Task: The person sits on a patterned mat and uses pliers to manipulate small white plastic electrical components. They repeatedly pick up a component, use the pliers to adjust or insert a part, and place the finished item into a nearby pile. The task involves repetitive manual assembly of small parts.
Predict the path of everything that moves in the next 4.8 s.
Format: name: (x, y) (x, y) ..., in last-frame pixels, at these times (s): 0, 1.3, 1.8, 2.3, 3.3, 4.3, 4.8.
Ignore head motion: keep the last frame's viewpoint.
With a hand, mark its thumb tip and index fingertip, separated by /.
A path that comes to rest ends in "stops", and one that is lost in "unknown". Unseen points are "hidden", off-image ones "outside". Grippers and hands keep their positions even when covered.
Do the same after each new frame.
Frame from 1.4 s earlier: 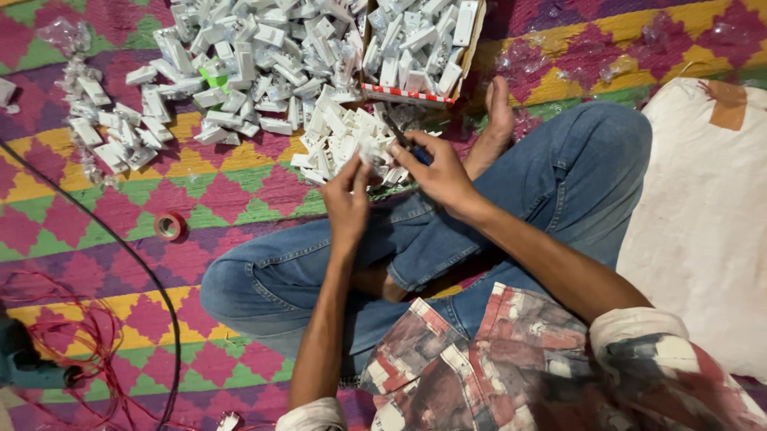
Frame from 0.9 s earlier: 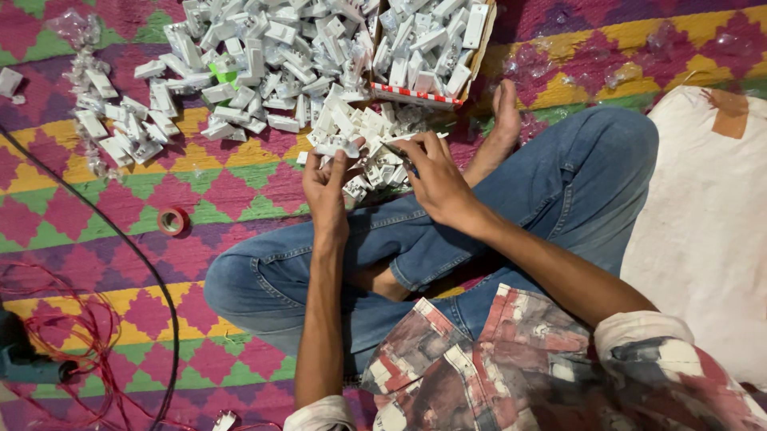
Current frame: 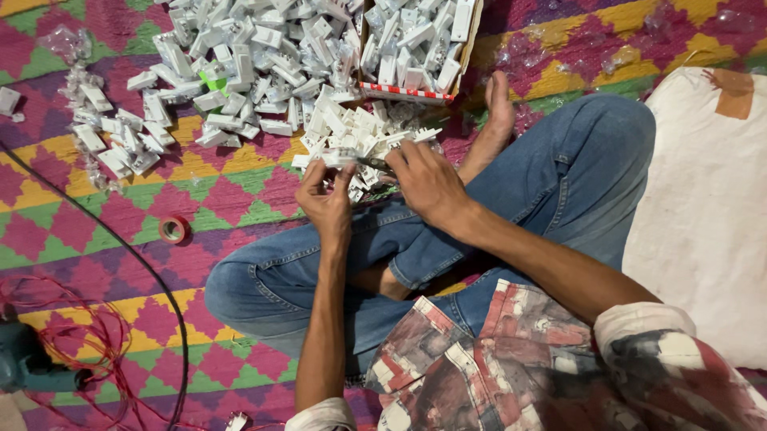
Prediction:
blue-handled pliers: (379, 164) (388, 172) (401, 162) (403, 155) (425, 124) (396, 160) (397, 149)
white plastic switch: (337, 158) (358, 168) (363, 163) (368, 168) (350, 160) (362, 161) (367, 166)
left hand: (352, 164)/(345, 157) (360, 169)/(358, 174) (369, 171)/(369, 168) (366, 172)/(369, 165) (359, 166)/(355, 175) (374, 165)/(364, 152) (376, 164)/(371, 153)
right hand: (385, 178)/(392, 158) (387, 178)/(380, 160) (385, 164)/(385, 152) (390, 150)/(380, 148) (404, 127)/(402, 125) (389, 168)/(385, 147) (391, 156)/(390, 141)

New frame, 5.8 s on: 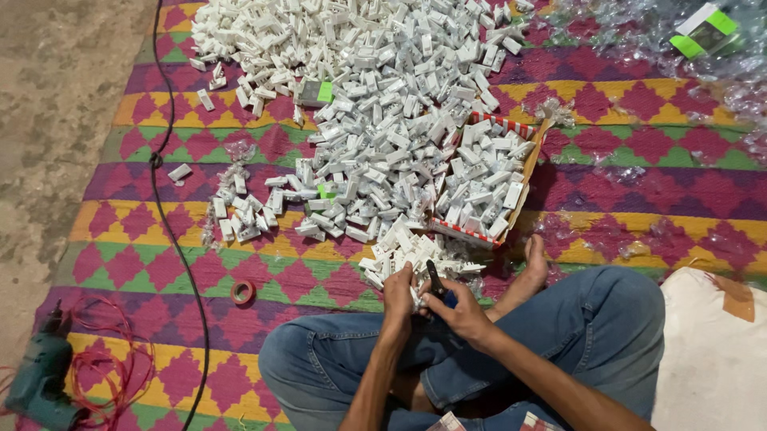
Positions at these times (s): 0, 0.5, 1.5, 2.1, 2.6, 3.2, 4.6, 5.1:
blue-handled pliers: (439, 287) (467, 268) (459, 273) (458, 274) (465, 276) (456, 275) hidden hidden
white plastic switch: (417, 291) (401, 287) (426, 272) (427, 275) (419, 280) (415, 277) (422, 266) (426, 269)
left hand: (407, 264)/(414, 285) (388, 264)/(405, 281) (432, 281)/(421, 255) (415, 269)/(419, 270) (409, 268)/(412, 278) (402, 268)/(401, 267) (418, 275)/(421, 251) (419, 269)/(427, 256)
right hand: (424, 297)/(421, 293) (457, 271)/(461, 263) (439, 278)/(444, 271) (445, 276)/(443, 266) (447, 281)/(450, 276) (436, 280)/(446, 278) (471, 293)/(449, 245) (471, 287)/(449, 247)

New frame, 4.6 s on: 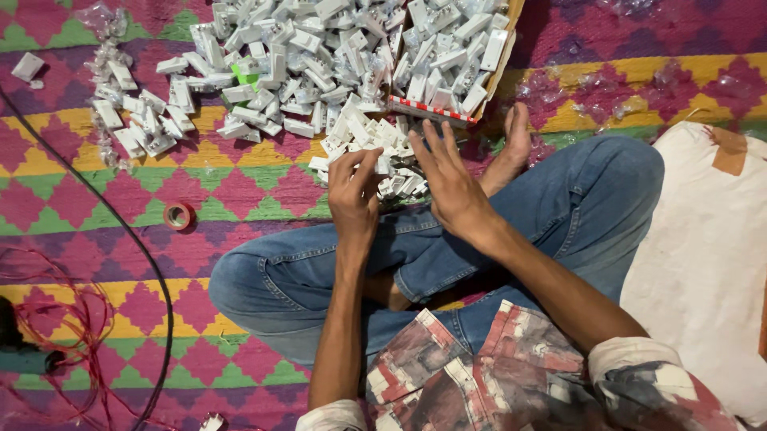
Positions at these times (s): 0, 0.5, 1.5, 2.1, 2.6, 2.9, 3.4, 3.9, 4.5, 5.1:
blue-handled pliers: hidden hidden (411, 177) (405, 190) (411, 177) (429, 160) (538, 101) (556, 91) (551, 97) (488, 129)
white plastic switch: (382, 165) (388, 169) (383, 162) (358, 167) (355, 175) (339, 174) (335, 178) (338, 178) (345, 173) hidden
left hand: (379, 176)/(378, 148) (379, 169)/(387, 152) (383, 170)/(378, 151) (367, 173)/(353, 156) (372, 169)/(349, 166) (359, 165)/(337, 162) (351, 165)/(336, 171) (354, 165)/(338, 169) (362, 162)/(346, 162) (377, 171)/(357, 149)
right hand: (444, 187)/(414, 133) (444, 179)/(415, 135) (423, 192)/(417, 175) (409, 201)/(406, 189) (407, 188)/(403, 177) (418, 170)/(415, 167) (516, 105)/(511, 90) (524, 125)/(536, 76) (529, 131)/(556, 77) (491, 154)/(469, 112)

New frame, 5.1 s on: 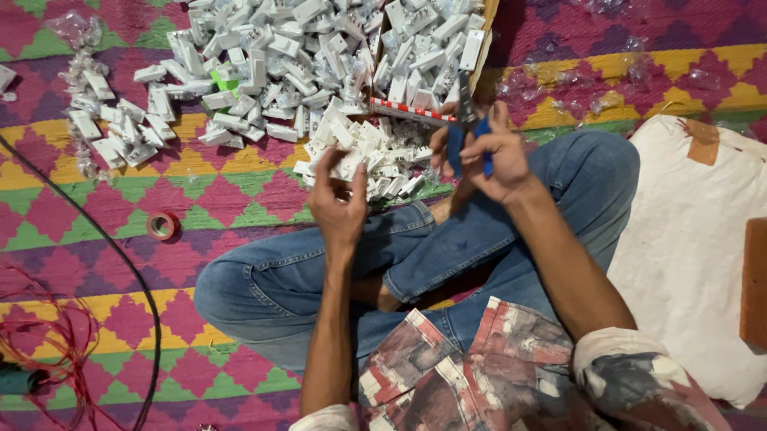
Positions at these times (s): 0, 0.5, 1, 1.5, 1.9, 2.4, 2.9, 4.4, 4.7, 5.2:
blue-handled pliers: (467, 123) (418, 164) (423, 167) (423, 156) (418, 160) (407, 156) (405, 150) (428, 132) (406, 142) (391, 152)
white plastic switch: hidden hidden hidden hidden hidden (279, 123) (360, 151) (361, 141) (341, 143) (355, 151)
left hand: (360, 170)/(338, 148) (393, 184)/(405, 181) (320, 169)/(320, 168) (297, 161)/(243, 148) (280, 132)/(277, 121) (286, 126)/(279, 119) (372, 162)/(354, 146) (358, 153)/(367, 144) (343, 147)/(343, 132) (364, 158)/(352, 144)
right hand: (471, 148)/(448, 107) (426, 193)/(381, 140) (434, 191)/(389, 143) (423, 179)/(394, 148) (407, 171)/(397, 157) (404, 173)/(395, 147) (434, 171)/(408, 122) (430, 142)/(427, 124) (431, 167)/(410, 133) (424, 182)/(405, 128)

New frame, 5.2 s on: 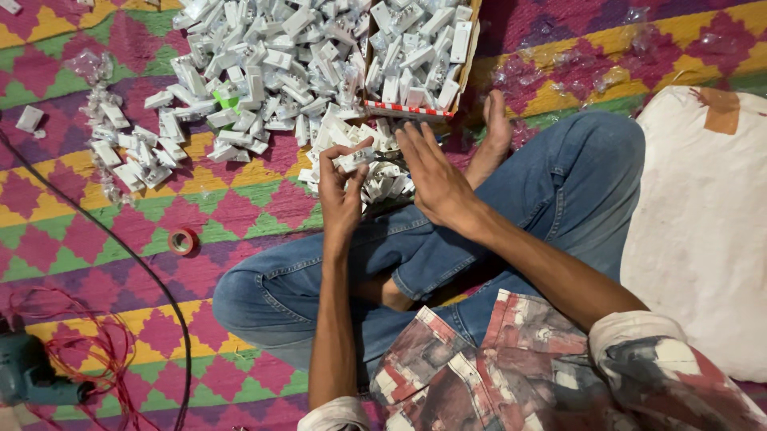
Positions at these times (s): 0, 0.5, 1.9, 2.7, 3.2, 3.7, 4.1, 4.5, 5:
blue-handled pliers: (391, 157) (388, 158) (396, 153) (401, 181) (390, 167) (385, 173) (382, 175) (380, 180) (403, 164)
white plastic switch: (355, 159) (355, 159) (355, 156) (362, 160) (353, 158) (347, 160) (344, 162) (341, 167) (289, 174)
left hand: (364, 165)/(352, 152) (365, 163)/(349, 155) (358, 160)/(354, 145) (362, 163)/(360, 145) (354, 161)/(348, 146) (344, 160)/(347, 145) (337, 162)/(344, 147) (335, 165)/(344, 154) (274, 177)/(282, 165)
right hand: (427, 184)/(403, 132) (410, 171)/(398, 146) (430, 175)/(404, 128) (405, 194)/(404, 186) (419, 181)/(408, 168) (416, 188)/(402, 173) (414, 190)/(399, 175) (411, 195)/(396, 176) (433, 190)/(416, 167)

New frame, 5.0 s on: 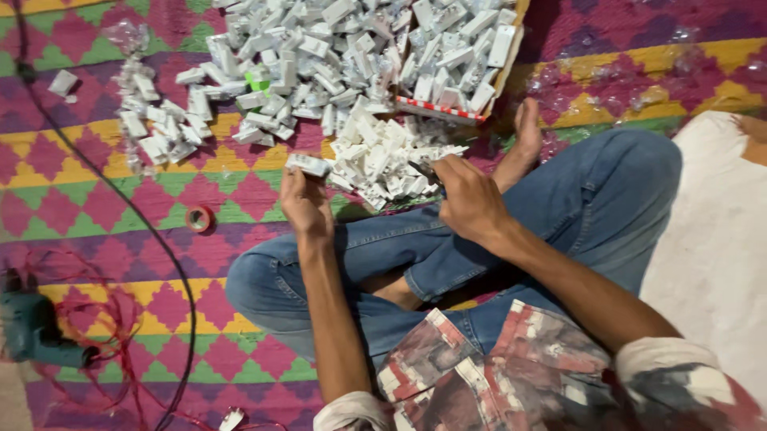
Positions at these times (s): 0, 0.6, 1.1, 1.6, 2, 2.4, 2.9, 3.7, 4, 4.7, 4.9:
blue-handled pliers: (425, 166) (450, 153) (454, 160) (435, 158) (436, 165) (436, 183) (440, 179) (522, 111) (441, 165) (435, 177) (437, 174)
white plastic switch: (308, 165) (336, 162) (344, 160) (389, 165) (396, 171) (391, 170) stops
left hand: (294, 167)/(302, 155) (322, 160)/(331, 153) (332, 156)/(340, 158) (383, 165)/(381, 149) (398, 178)/(391, 159) (381, 164)/(380, 165) (404, 170)/(387, 159) (395, 167)/(382, 152) (393, 168)/(383, 149) stops
right hand: (453, 195)/(438, 171) (458, 172)/(458, 158) (461, 176)/(452, 147) (418, 171)/(415, 167) (419, 174)/(420, 170) (414, 183)/(419, 181) (411, 184)/(416, 169) (496, 110)/(506, 87) (418, 178)/(423, 161) (417, 179)/(423, 172) (416, 180)/(422, 181)

